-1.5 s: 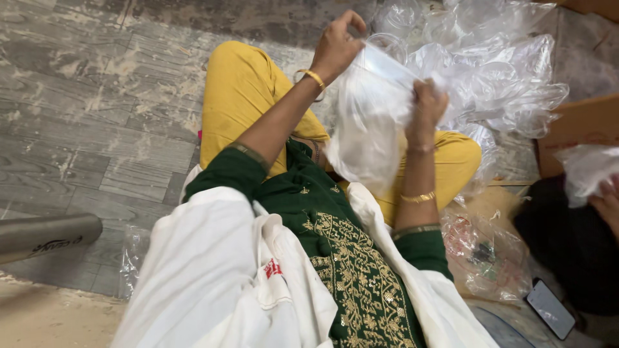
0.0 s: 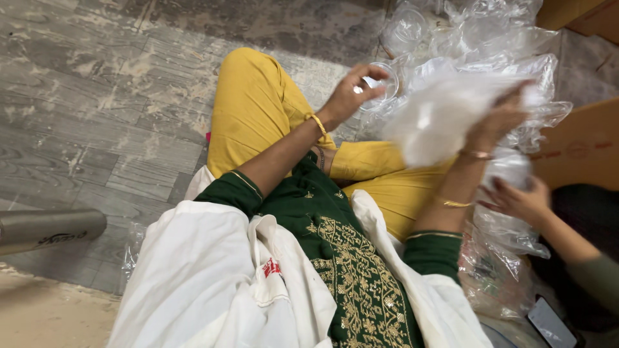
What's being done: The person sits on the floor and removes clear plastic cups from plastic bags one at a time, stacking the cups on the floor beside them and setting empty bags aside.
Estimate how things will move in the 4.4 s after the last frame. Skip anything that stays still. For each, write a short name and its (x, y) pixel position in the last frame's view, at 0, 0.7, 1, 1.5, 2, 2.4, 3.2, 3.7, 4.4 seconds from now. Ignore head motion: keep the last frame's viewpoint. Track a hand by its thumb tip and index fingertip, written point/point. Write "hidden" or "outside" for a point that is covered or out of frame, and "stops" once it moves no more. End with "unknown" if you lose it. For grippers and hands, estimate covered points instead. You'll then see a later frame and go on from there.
bunch of clear plastic bags: (450, 111) (445, 110) (424, 108) (413, 112) (408, 111) (410, 115) (406, 118) (392, 122) (371, 120)
left hand: (383, 92)/(386, 81) (382, 83)/(386, 78) (410, 102)/(411, 83) (404, 81)/(400, 84) (399, 76)/(389, 81) (410, 93)/(406, 84) (414, 110)/(415, 99) (395, 88)/(391, 94) (346, 73)/(346, 61)
right hand: (546, 91)/(533, 72) (480, 107)/(499, 96) (444, 96)/(455, 90) (433, 92)/(443, 92) (437, 92)/(445, 90) (436, 92)/(449, 89) (436, 92)/(434, 90) (427, 92)/(413, 89) (403, 102)/(404, 102)

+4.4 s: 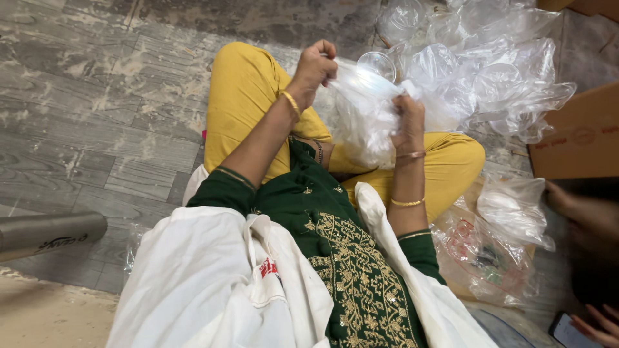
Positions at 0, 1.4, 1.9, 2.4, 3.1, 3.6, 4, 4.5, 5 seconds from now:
bunch of clear plastic bags: (366, 111) (389, 105) (489, 117) (555, 122) (418, 122) (413, 121) (407, 117) (386, 118) (380, 119)
clear plastic cups: (375, 68) (375, 150) (361, 120) (371, 116) (357, 126) (418, 59) stops
clear plastic cups: hidden (366, 87) (366, 87) (366, 87) (366, 87) (366, 87) (363, 85) (330, 68) (295, 48)
left hand: (338, 65)/(337, 52) (377, 118)/(374, 128) (377, 91)/(377, 71) (374, 139)/(377, 93) (372, 134)/(381, 112) (410, 62)/(425, 37) (342, 104)/(366, 78) (327, 66)/(337, 35) (290, 50)/(284, 34)
right hand: (397, 92)/(398, 92) (400, 79)/(401, 83) (576, 87)/(590, 81) (588, 110)/(613, 103) (437, 124)/(443, 113) (427, 129)/(445, 106) (424, 111)/(435, 104) (401, 103)/(408, 97) (393, 105)/(396, 103)

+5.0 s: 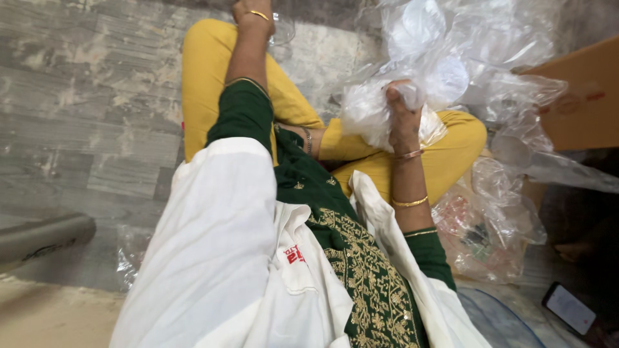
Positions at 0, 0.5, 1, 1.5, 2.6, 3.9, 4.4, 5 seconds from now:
bunch of clear plastic bags: (375, 106) (353, 116) (359, 119) (355, 119) (351, 123) (344, 121) (333, 111) (331, 109)
clear plastic cups: (278, 27) (323, 87) (315, 87) stops
left hand: (273, 29)/(265, 10) (335, 81)/(325, 50) (366, 93)/(362, 91) (358, 92)/(357, 94) (353, 99)/(355, 102) (343, 90)/(346, 95) (315, 64)/(318, 73) (301, 66)/(300, 55)
right hand: (389, 91)/(393, 87) (370, 95)/(376, 90) (379, 83)/(376, 86) (374, 81)/(372, 74) (375, 74)/(366, 83) (361, 77)/(357, 84) (368, 77)/(354, 82) (344, 89)/(342, 95)

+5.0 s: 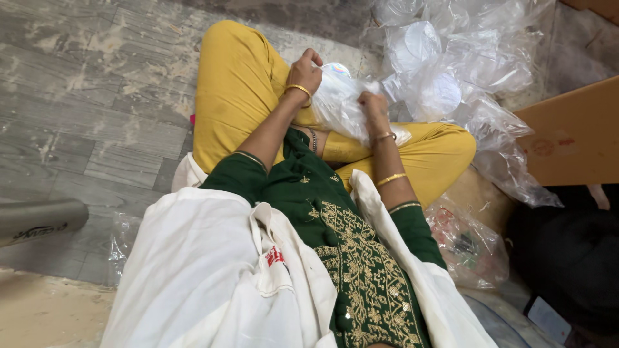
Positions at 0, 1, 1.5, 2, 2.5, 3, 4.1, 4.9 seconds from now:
bunch of clear plastic bags: (343, 104) (344, 95) (357, 94) (357, 109) (364, 90) (361, 99) (349, 93) (350, 97)
clear plastic cups: (335, 77) (343, 54) (347, 146) (417, 49) (474, 79) hidden hidden hidden
left hand: (320, 62)/(320, 52) (332, 41)/(338, 33) (372, 116)/(365, 134) (447, 1)/(441, 4) (480, 77)/(481, 52) (370, 88)/(369, 74) (344, 63)/(339, 67) (352, 70)/(344, 72)
right hand: (358, 87)/(355, 93) (359, 62)/(364, 43) (359, 67)/(358, 76) (362, 70)/(364, 74) (365, 72)/(363, 71) (375, 72)/(375, 63) (360, 67)/(362, 63) (360, 68)/(362, 64)

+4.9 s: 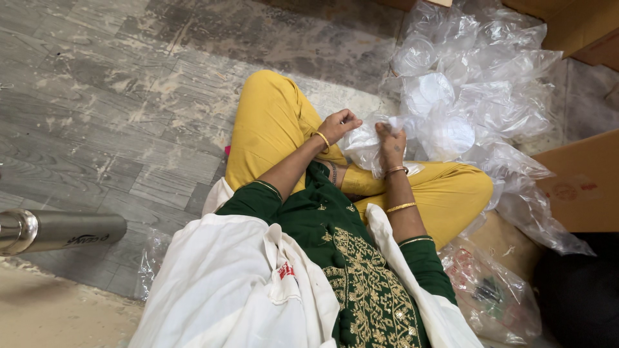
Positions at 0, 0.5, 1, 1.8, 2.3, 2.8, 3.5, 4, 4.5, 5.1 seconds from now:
left hand: (367, 119)/(360, 121) (360, 113)/(354, 119) (363, 120)/(358, 125) (363, 118)/(359, 118) (363, 114)/(355, 120) (371, 123)/(367, 125) (354, 101)/(350, 109) stops
right hand: (374, 117)/(377, 114) (374, 118)/(378, 114) (369, 121)/(369, 123) (366, 117)/(367, 118) (362, 123)/(360, 120) (359, 122)/(354, 122) (373, 111)/(365, 115) (375, 109)/(369, 114) (371, 111)/(368, 114) (370, 110)/(367, 114)

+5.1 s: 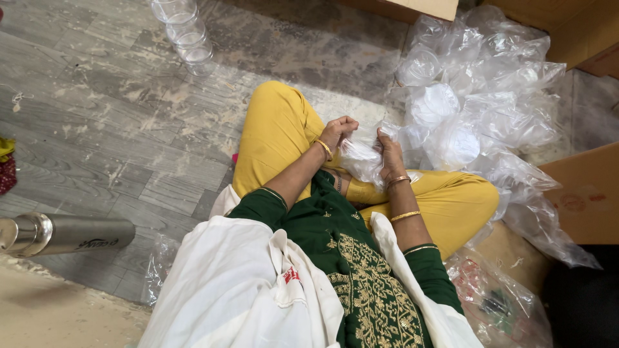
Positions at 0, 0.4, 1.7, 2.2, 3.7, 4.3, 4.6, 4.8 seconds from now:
bunch of clear plastic bags: (363, 153) (362, 152) (367, 153) (367, 158) (355, 139) (352, 141) (348, 140) (348, 139)
tall stack of clear plastic cups: (186, 31) (186, 31) (186, 31) (186, 31) outside outside outside (340, 14)
left hand: (363, 117)/(362, 122) (357, 107)/(354, 113) (344, 96)/(342, 96) (236, 12)/(190, 25) (220, 2)/outside (301, 41)/outside (319, 57)/(315, 6) (325, 73)/(336, 26)
right hand: (378, 124)/(375, 126) (377, 125)/(373, 127) (382, 125)/(378, 129) (382, 131)/(381, 137) (365, 116)/(362, 120) (363, 119)/(360, 121) stops

